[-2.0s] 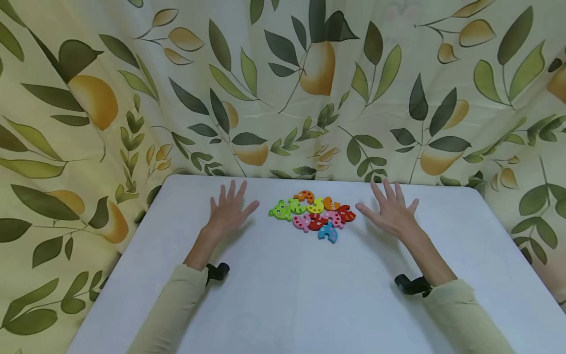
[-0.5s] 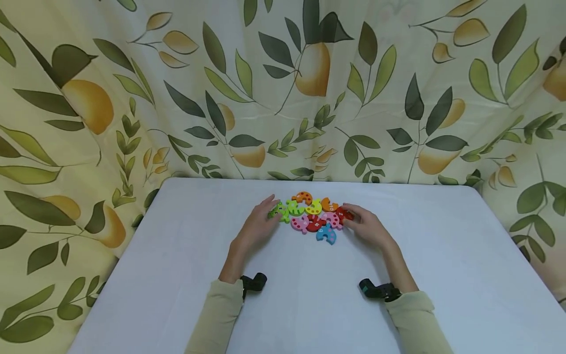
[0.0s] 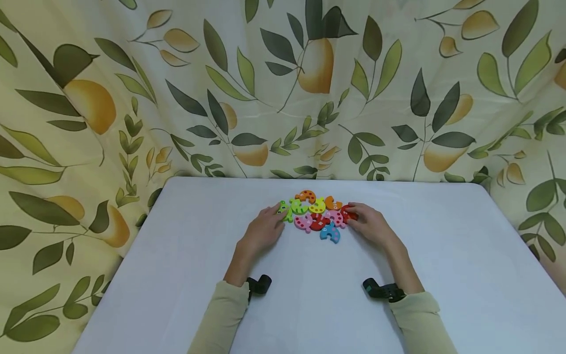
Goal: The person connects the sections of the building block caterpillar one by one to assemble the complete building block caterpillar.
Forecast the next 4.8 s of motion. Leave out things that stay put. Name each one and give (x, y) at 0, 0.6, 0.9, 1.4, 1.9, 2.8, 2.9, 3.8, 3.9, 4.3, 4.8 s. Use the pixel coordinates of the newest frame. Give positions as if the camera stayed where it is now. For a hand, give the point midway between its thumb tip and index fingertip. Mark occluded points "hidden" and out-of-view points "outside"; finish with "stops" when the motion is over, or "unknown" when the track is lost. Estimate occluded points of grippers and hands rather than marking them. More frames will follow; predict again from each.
green caterpillar head block: (284, 210) (279, 221) (278, 222) (278, 223) (278, 222) (278, 223) (277, 222) (262, 220) (261, 220) stops
red caterpillar segment: (348, 213) (350, 214) (352, 216) (361, 217) (364, 210) (343, 204) (340, 205) (301, 222) (290, 222) (270, 225) (269, 223)
left hand: (296, 217) (289, 227) (289, 224) (290, 223) (290, 223) (290, 223) (289, 222) (274, 220) stops
right hand: (356, 216) (358, 217) (360, 216) (367, 218) (370, 202) (349, 202) (345, 204) (306, 221) (296, 222) (277, 225) (276, 223)

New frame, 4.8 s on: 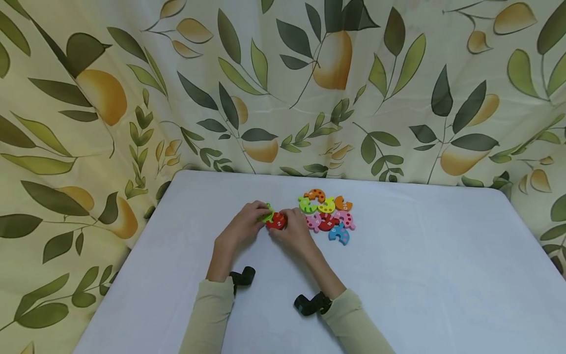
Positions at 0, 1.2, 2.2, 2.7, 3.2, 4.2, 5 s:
left hand: (280, 217) (282, 216) (291, 224) stops
right hand: (285, 222) (288, 224) (350, 200) (339, 198) (323, 193) (322, 197) (322, 197)

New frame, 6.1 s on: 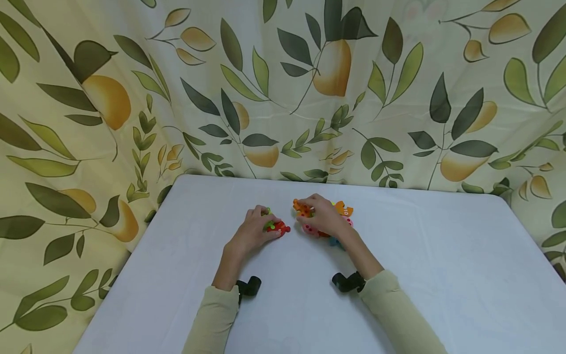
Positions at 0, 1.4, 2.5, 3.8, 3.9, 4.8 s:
orange spotted caterpillar segment: (302, 208) (290, 226) (289, 227) (290, 228) (290, 228) (278, 236)
right hand: (307, 210) (294, 228) (295, 231) (321, 221) (321, 222) (318, 229)

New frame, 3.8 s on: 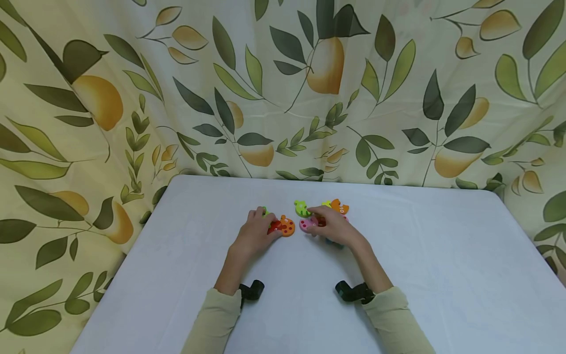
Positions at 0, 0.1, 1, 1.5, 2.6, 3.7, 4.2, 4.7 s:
orange spotted caterpillar segment: (287, 227) (286, 227) (274, 235) (275, 232) (276, 232) hidden (276, 232) (278, 236)
left hand: (289, 226) (290, 227) (278, 232) (287, 231) (286, 226) unknown
right hand: (317, 219) (317, 220) (314, 228) (313, 229) (307, 226) (305, 233) stops

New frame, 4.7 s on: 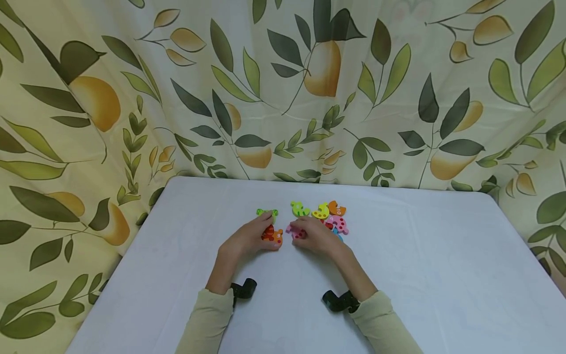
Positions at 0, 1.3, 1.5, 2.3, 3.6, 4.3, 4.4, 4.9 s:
right hand: (300, 234) (314, 222) (328, 215) (343, 210) (342, 210) (324, 213) (317, 209) (305, 213)

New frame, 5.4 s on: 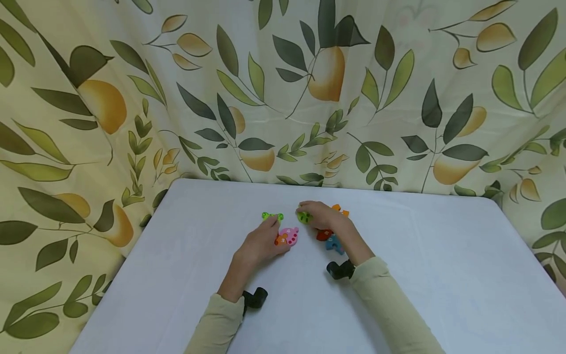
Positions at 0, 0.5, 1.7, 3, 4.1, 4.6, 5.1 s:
green spotted caterpillar segment: (303, 216) (306, 219) (305, 223) (300, 228) stops
right hand: (312, 217) (313, 220) (313, 224) (306, 230) (345, 217) (360, 214) (359, 216)

